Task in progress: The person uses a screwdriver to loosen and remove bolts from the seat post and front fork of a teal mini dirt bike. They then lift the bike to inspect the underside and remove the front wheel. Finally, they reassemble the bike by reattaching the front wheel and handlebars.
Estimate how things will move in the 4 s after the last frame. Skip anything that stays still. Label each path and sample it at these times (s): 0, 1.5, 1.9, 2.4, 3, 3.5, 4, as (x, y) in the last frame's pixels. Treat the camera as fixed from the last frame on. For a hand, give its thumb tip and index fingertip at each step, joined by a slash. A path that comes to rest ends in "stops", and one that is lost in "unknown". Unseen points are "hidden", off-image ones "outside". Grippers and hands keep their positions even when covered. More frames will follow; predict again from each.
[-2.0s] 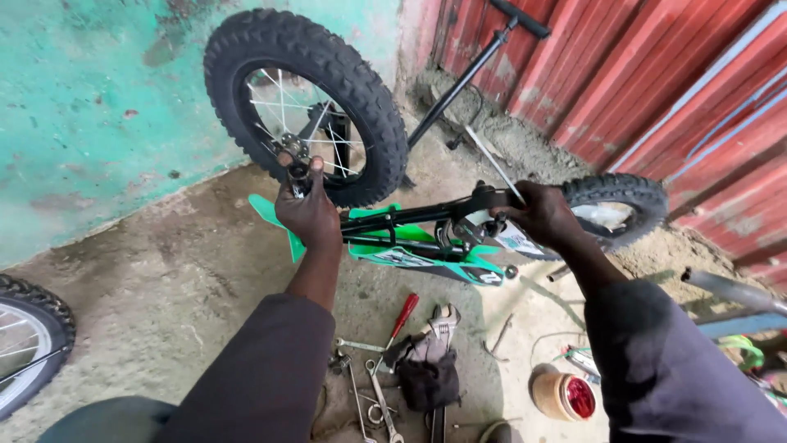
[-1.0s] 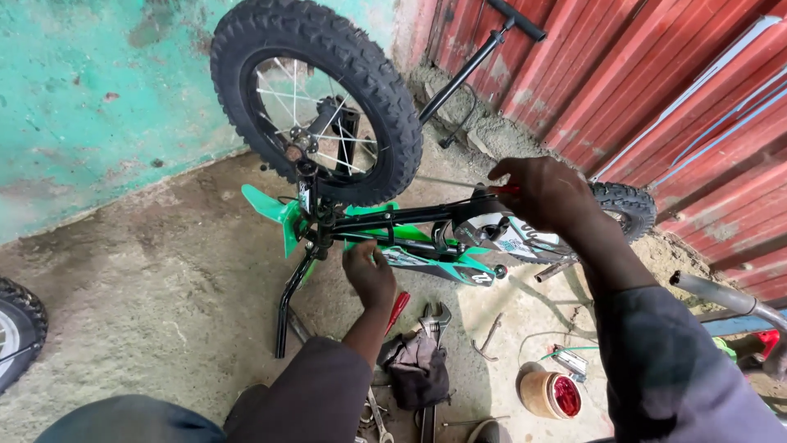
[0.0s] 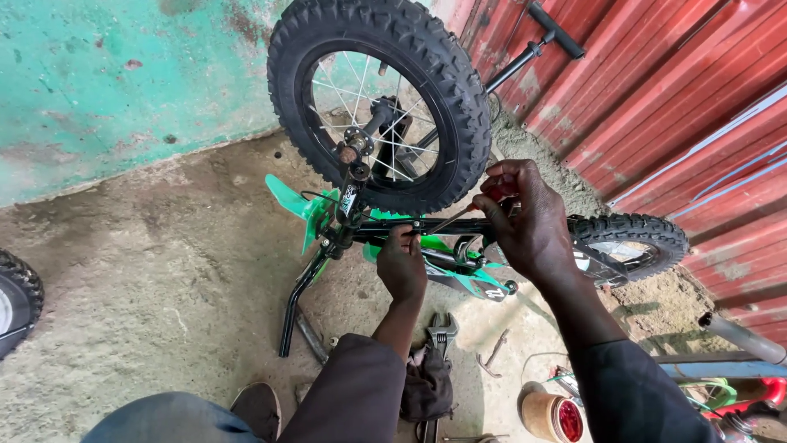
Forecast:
long red-handled screwdriver: (471, 208) (474, 198) (466, 237) (478, 228) (462, 202) (437, 185) (424, 185)
left hand: (417, 238)/(410, 231) (371, 235)/(384, 232) (359, 176)/(352, 179) (370, 184)/(370, 193) (385, 170)/(365, 170) (415, 226)/(418, 209) (414, 210)/(419, 207)
right hand: (477, 199)/(492, 173) (492, 181)/(491, 180) (439, 168)/(472, 131) (470, 139)/(493, 118) (469, 177)/(477, 150) (430, 165)/(436, 149) (416, 171)/(419, 155)

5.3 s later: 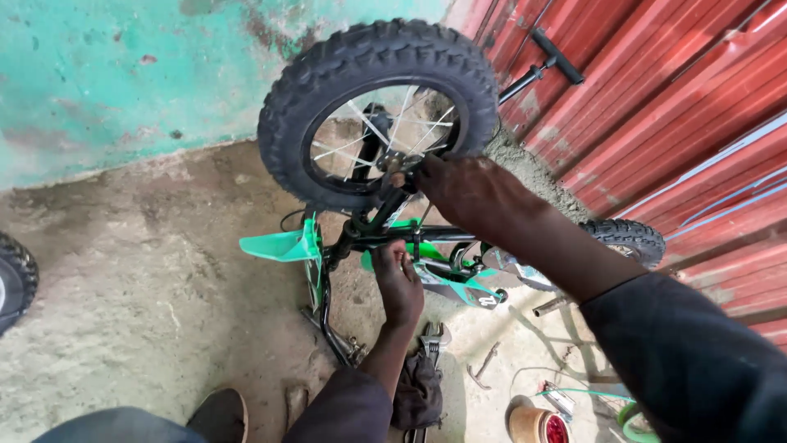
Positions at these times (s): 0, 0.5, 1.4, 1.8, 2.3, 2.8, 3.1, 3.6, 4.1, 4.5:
long red-handled screwdriver: (430, 204) (424, 211) (433, 212) (434, 218) (442, 214) (438, 217) (436, 221) (442, 216) (534, 227) (543, 222)
left hand: (411, 254)/(409, 242) (416, 252)/(409, 248) (422, 257)/(410, 244) (417, 254)/(413, 239) (416, 247)/(416, 241) (416, 241)/(415, 237) (416, 241)/(415, 238) (418, 242)/(417, 240) (418, 262)/(418, 241) (427, 272)/(404, 250)
right hand: (436, 183)/(437, 184) (420, 197)/(437, 201) (435, 203)/(447, 199) (434, 218)/(443, 212) (442, 209)/(449, 202) (443, 214)/(459, 215) (443, 220)/(450, 214) (438, 205)/(452, 203) (545, 245)/(552, 234) (542, 254)/(551, 249)

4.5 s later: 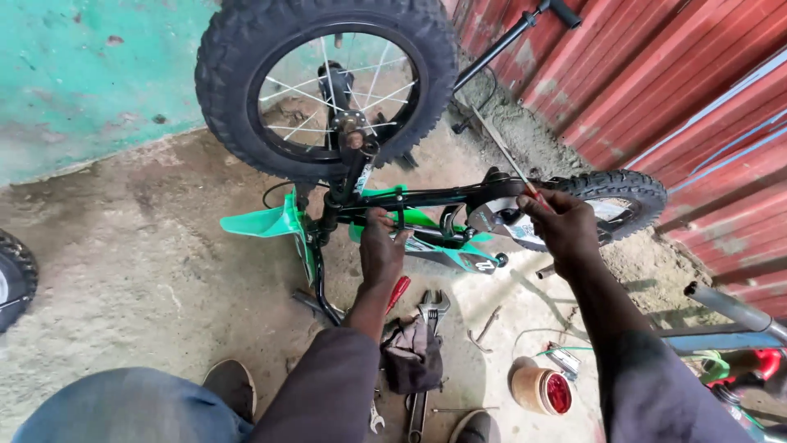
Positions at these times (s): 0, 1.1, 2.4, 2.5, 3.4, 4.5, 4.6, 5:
green and black mini dirt bike: (430, 203) (427, 206) (422, 204) (424, 204) (409, 207) stops
long red-handled screwdriver: (516, 170) (493, 168) (454, 246) (444, 294) (443, 308) stops
left hand: (409, 234)/(385, 214) (383, 242)/(386, 241) (428, 246)/(430, 244) (435, 244)/(431, 244) (418, 247)/(413, 252) (422, 249)/(420, 253) stops
right hand: (517, 202)/(527, 197) (497, 204)/(506, 211) (460, 280)/(463, 284) (444, 337)/(447, 336) (442, 334)/(445, 323) stops

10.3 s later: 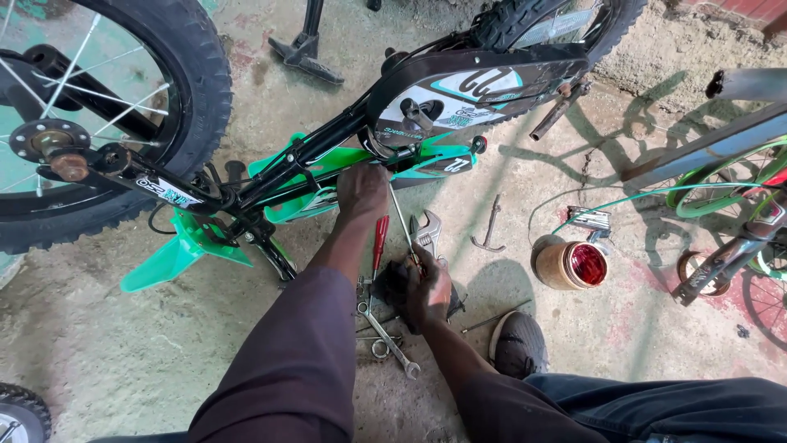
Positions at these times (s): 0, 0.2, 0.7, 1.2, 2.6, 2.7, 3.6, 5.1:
long red-handled screwdriver: (407, 235) (405, 234) (411, 232) (446, 246) (459, 212) (452, 213) (458, 203) (458, 204)
right hand: (411, 264)/(414, 244) (409, 261)/(409, 245) (416, 251)/(405, 262) (443, 240)/(439, 254) (461, 240)/(465, 222) (453, 242)/(458, 229) (456, 213)/(455, 203) (458, 218)/(457, 206)

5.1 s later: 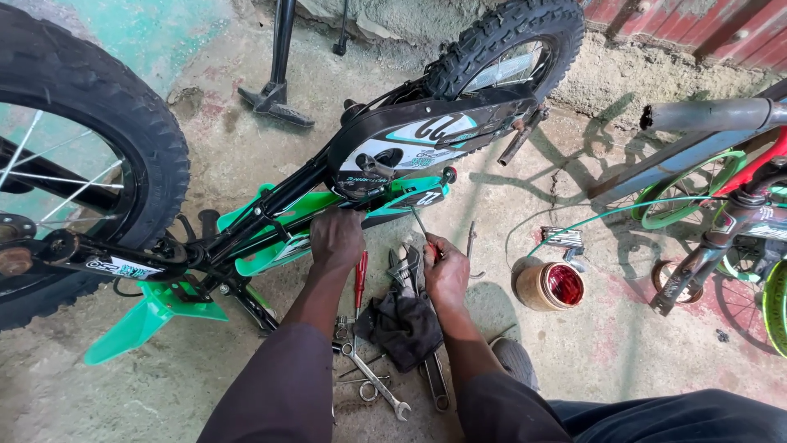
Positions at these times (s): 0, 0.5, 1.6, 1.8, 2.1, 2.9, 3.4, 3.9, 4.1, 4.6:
long red-handled screwdriver: (427, 236) (428, 236) (429, 236) (429, 235) (427, 237) (430, 237) (426, 236) (419, 236) (416, 243) (389, 315)
left hand: (353, 221)/(355, 222) (351, 225)/(357, 223) (352, 224)/(357, 223) (352, 223)/(357, 222) (353, 222)/(356, 224) (355, 221)/(356, 226) (355, 224)/(358, 221) (353, 221)/(355, 219) (355, 221)/(354, 225) (355, 286)/(360, 273)
right hand: (428, 250)/(426, 238) (429, 247)/(426, 235) (428, 246)/(427, 236) (429, 245)/(427, 234) (429, 247)/(427, 234) (430, 247)/(429, 235) (428, 245)/(427, 237) (426, 229)/(422, 225) (429, 239)/(421, 231) (390, 339)/(389, 332)

